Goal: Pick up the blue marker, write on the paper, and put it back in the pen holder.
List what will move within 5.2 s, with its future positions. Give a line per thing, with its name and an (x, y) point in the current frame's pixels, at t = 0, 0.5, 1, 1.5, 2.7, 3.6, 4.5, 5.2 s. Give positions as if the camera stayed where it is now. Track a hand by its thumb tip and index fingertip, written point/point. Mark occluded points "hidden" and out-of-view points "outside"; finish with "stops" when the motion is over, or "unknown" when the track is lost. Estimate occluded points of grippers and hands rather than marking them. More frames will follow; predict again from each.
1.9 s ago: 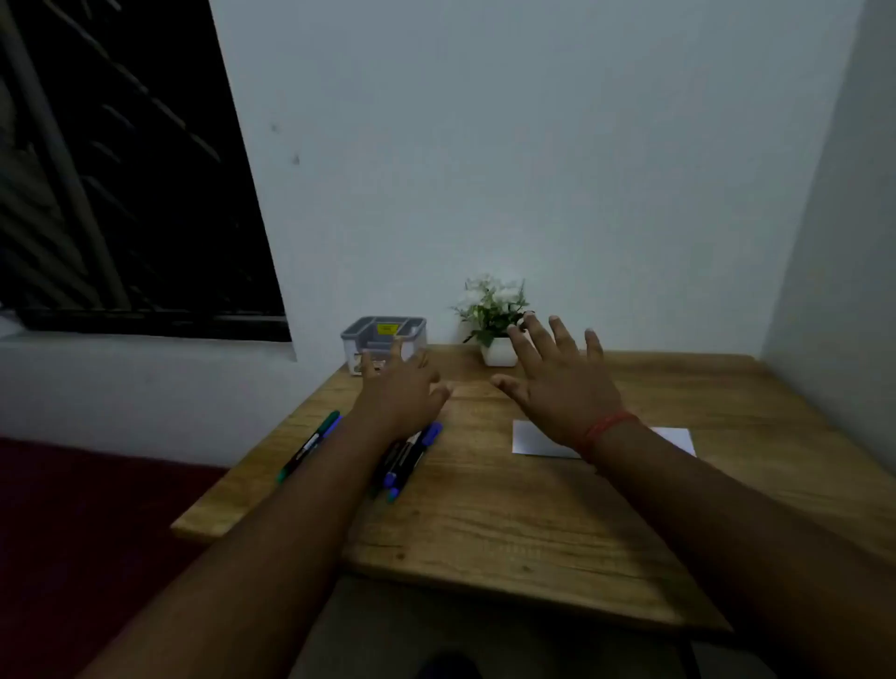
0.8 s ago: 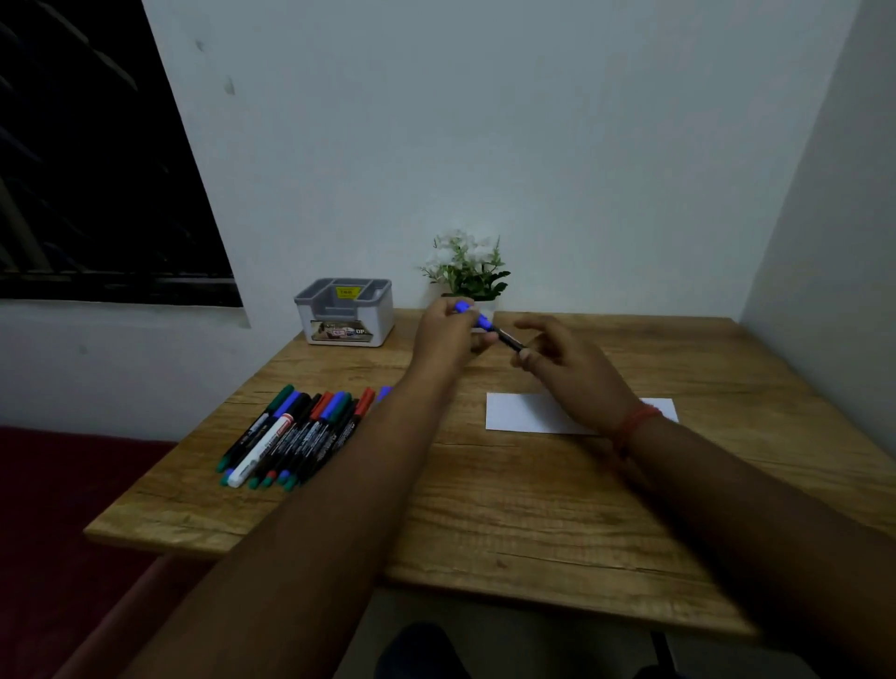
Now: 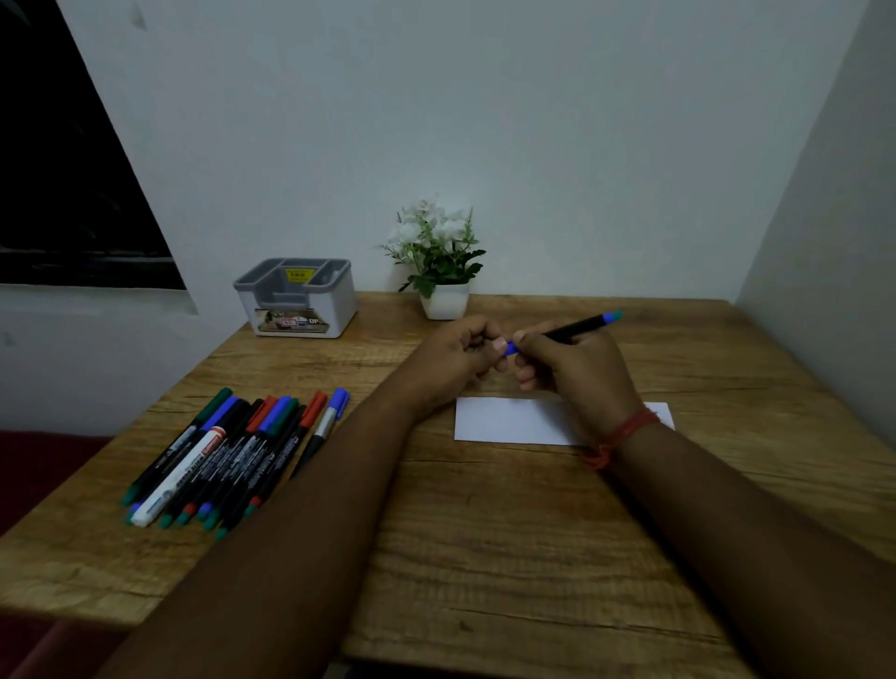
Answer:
thin black marker with blue band: (557, 333) (552, 338) (577, 333) (531, 383) (544, 403) (540, 402) (542, 400) (545, 395)
slim blue marker cap: (508, 349) (504, 345) (464, 347) (464, 372) stops
left hand: (505, 343)/(508, 351) (496, 339)/(501, 349) (468, 344)/(471, 347) (481, 378)/(477, 337) (484, 413)/(464, 334) stops
right hand: (523, 336)/(516, 343) (520, 334)/(515, 342) (543, 324)/(538, 333) (510, 401)/(488, 390) (493, 421)/(492, 416) (492, 421)/(493, 418) (497, 421)/(499, 420) (501, 419)/(502, 416)

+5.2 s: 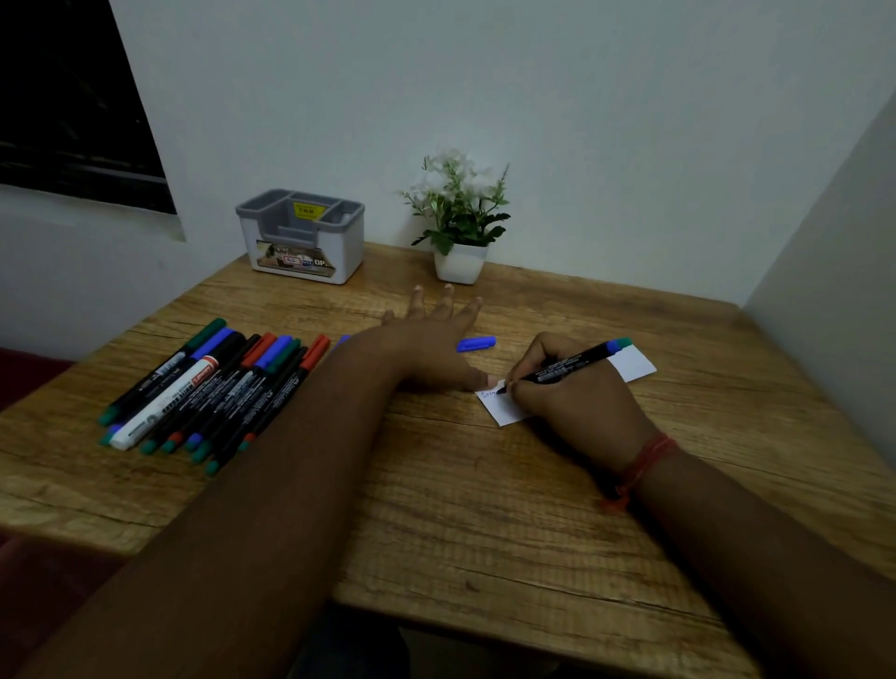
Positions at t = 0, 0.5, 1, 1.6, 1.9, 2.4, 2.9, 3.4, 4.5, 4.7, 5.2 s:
thin black marker with blue band: (566, 367) (568, 360) (644, 303) (611, 310) (615, 295) (603, 300) (593, 305) (595, 284) (352, 207) (353, 203) (346, 199)
slim blue marker cap: (476, 343) (476, 343) (476, 343) (487, 331) (504, 319) (514, 324) (534, 322) (541, 310) hidden hidden (342, 175)
left hand: (494, 382)/(479, 293) (493, 382)/(478, 295) (501, 353)/(482, 283) (492, 333)/(494, 326) (509, 323)/(512, 312) (522, 330)/(525, 317) (534, 325)/(542, 316) (535, 295)/(520, 264) (299, 275)/(293, 218) (293, 275)/(290, 221) (302, 289)/(317, 244)
right hand: (516, 386)/(518, 383) (521, 380)/(521, 378) (576, 303)/(584, 295) (562, 313)/(567, 304) (568, 309)/(573, 297) (562, 313)/(566, 304) (551, 309)/(555, 317) (566, 280)/(557, 293) (357, 177)/(365, 174) (356, 172)/(356, 162) (348, 207)/(342, 171)

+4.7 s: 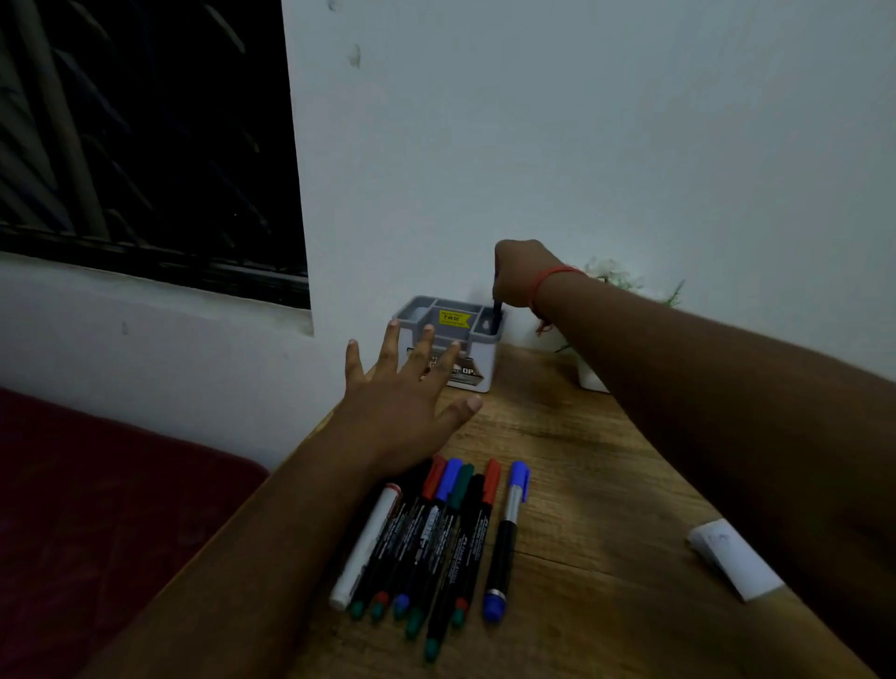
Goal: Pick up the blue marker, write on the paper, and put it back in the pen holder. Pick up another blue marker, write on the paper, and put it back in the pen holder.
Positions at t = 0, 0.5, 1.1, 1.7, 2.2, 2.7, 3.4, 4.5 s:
thick blue permanent marker: (507, 538) (507, 538) (515, 526) (746, 415) (841, 448) outside (877, 445) (866, 516)
wide blue marker cap: (519, 476) (519, 476) (538, 470) (673, 358) (714, 441) (636, 400) (702, 481) (699, 479)
left hand: (473, 397)/(457, 336) (490, 416)/(484, 360) (552, 472)/(513, 467) (673, 356)/(668, 346) (720, 438)/(721, 438) (614, 387)/(643, 398) (697, 461)/(671, 424) (716, 520)/(683, 414)
right hand: (506, 284)/(503, 273) (528, 327)/(521, 292) (719, 452)/(716, 415) (737, 439)/(727, 421) (749, 435)/(757, 438) (815, 417)/(839, 420) (777, 435)/(780, 433) (774, 512)/(779, 517)

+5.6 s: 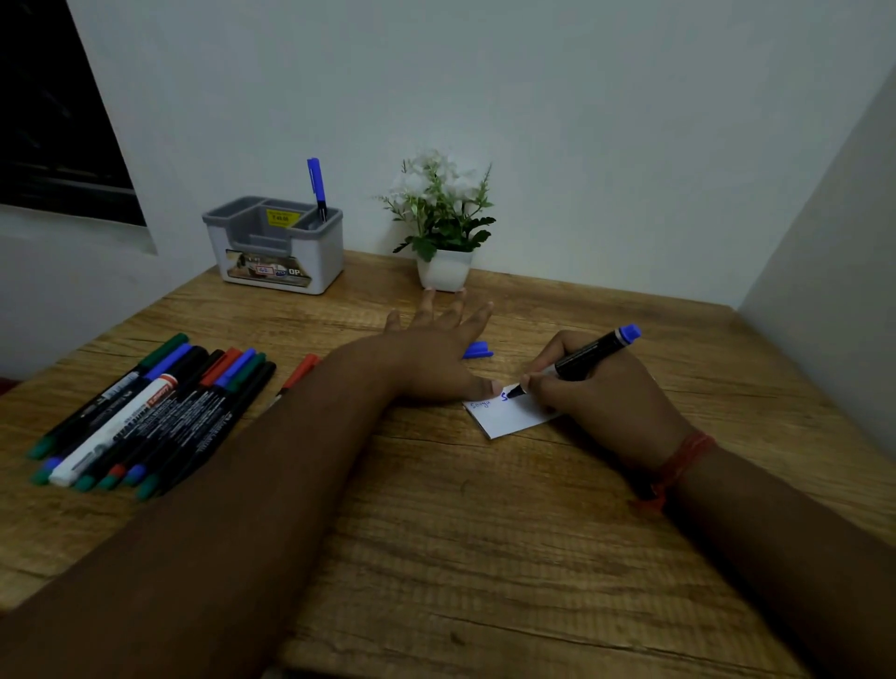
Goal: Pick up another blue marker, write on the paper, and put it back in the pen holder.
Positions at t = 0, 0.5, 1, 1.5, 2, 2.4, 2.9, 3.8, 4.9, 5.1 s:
thick blue permanent marker: (575, 361) (583, 361) (585, 356) (586, 355) (615, 343) (628, 300) (599, 316) (586, 306) (506, 273) (428, 246)
wide blue marker cap: (477, 350) (477, 350) (477, 350) (477, 350) (477, 350) (477, 350) (480, 346) (520, 324) (480, 327) (422, 302)
left hand: (501, 389)/(491, 299) (501, 388)/(491, 299) (500, 389)/(492, 300) (501, 388)/(491, 299) (500, 390)/(494, 296) (503, 341)/(489, 282) (488, 353)/(491, 342) (522, 337)/(529, 316) (436, 287)/(424, 215) (358, 282)/(345, 212)
right hand: (531, 375)/(529, 378) (535, 374)/(534, 375) (539, 372)/(540, 374) (542, 369)/(541, 372) (560, 354)/(562, 353) (573, 308)/(580, 298) (566, 324)/(572, 310) (558, 322)/(561, 311) (490, 272)/(485, 269) (410, 270)/(419, 264)

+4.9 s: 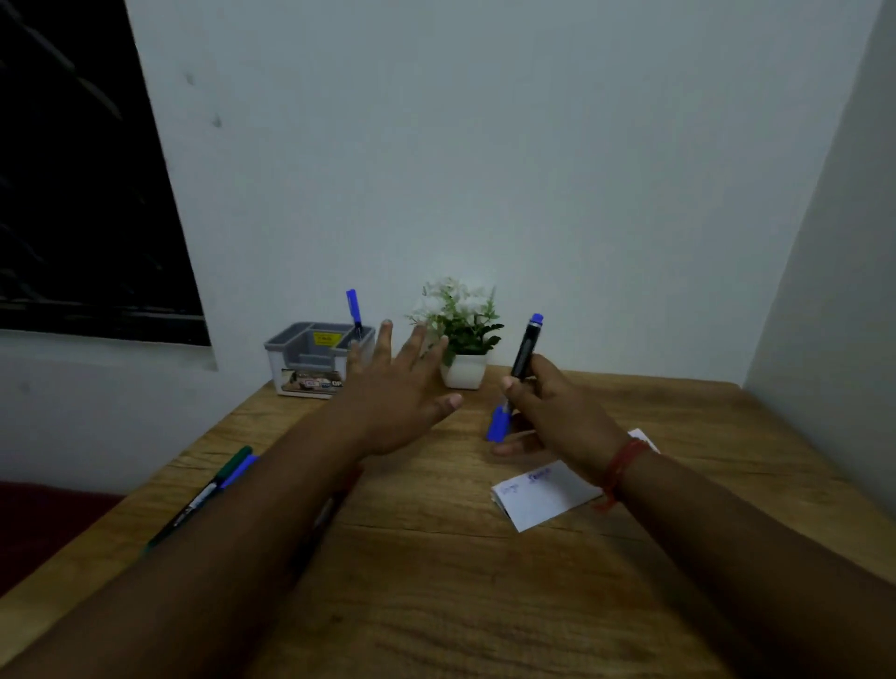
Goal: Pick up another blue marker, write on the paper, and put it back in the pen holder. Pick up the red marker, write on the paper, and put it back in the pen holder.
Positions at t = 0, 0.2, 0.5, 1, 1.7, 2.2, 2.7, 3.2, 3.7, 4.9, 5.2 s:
thick blue permanent marker: (518, 375) (450, 356) (389, 315) (367, 329) stops
wide blue marker cap: (498, 426) (448, 407) (428, 381) (401, 347) (371, 309) stops
thin black marker with red band: (326, 515) (326, 515) (326, 515) (326, 515) (326, 515) (326, 519) (469, 428) (526, 395) (586, 402) (579, 398) (630, 386)
red marker cap: (349, 482) (349, 482) (349, 482) (349, 482) (349, 482) (348, 482) (460, 385) (486, 384) (536, 409) (526, 399) (520, 419)
left hand: (459, 394)/(445, 334) (395, 394)/(382, 336) (346, 398)/(333, 346) (330, 398)/(324, 346) (346, 425)/(353, 390) (370, 456)/(345, 457) (457, 355)/(460, 352) (470, 373)/(474, 373) (527, 406)/(529, 412) (509, 392)/(516, 404) (513, 409)/(515, 412)
right hand: (502, 379)/(499, 376) (437, 381)/(443, 375) (384, 314)/(393, 319) (363, 306)/(369, 290) (350, 333)/(351, 300) (517, 433)/(516, 402) (517, 414)/(517, 407) (551, 408)/(553, 399) (547, 406)/(550, 401) (544, 393)/(551, 394) (594, 382)/(597, 381)

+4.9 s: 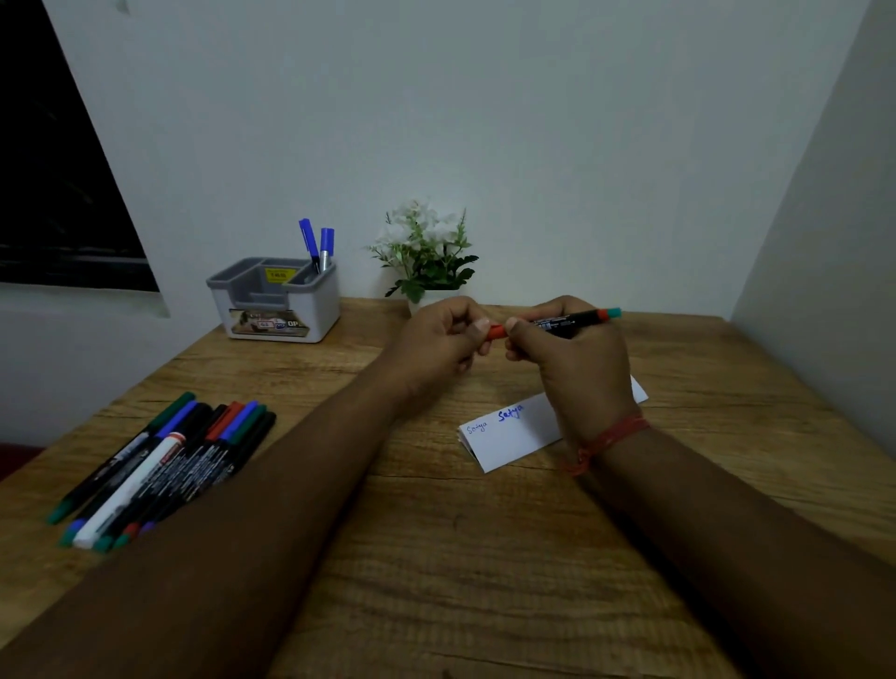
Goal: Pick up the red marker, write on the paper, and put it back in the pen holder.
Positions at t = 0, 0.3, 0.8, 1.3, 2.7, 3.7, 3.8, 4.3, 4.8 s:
thin black marker with red band: (552, 325) (610, 311) (597, 328) (593, 340) (588, 384) (592, 381) (589, 381) (594, 381) (597, 378)
red marker cap: (496, 332) (490, 355) (486, 385) stops
left hand: (477, 325)/(484, 338) (482, 344)/(484, 347) (489, 369)/(479, 339) (500, 412)/(492, 331) (504, 419)/(496, 337) stops
right hand: (515, 324)/(522, 324) (571, 311)/(575, 310) (561, 331)/(563, 330) (558, 336)/(553, 338) (537, 409)/(537, 407) (540, 406)/(542, 404) (539, 406)/(543, 404) (542, 406)/(546, 403) (545, 404)/(548, 402)

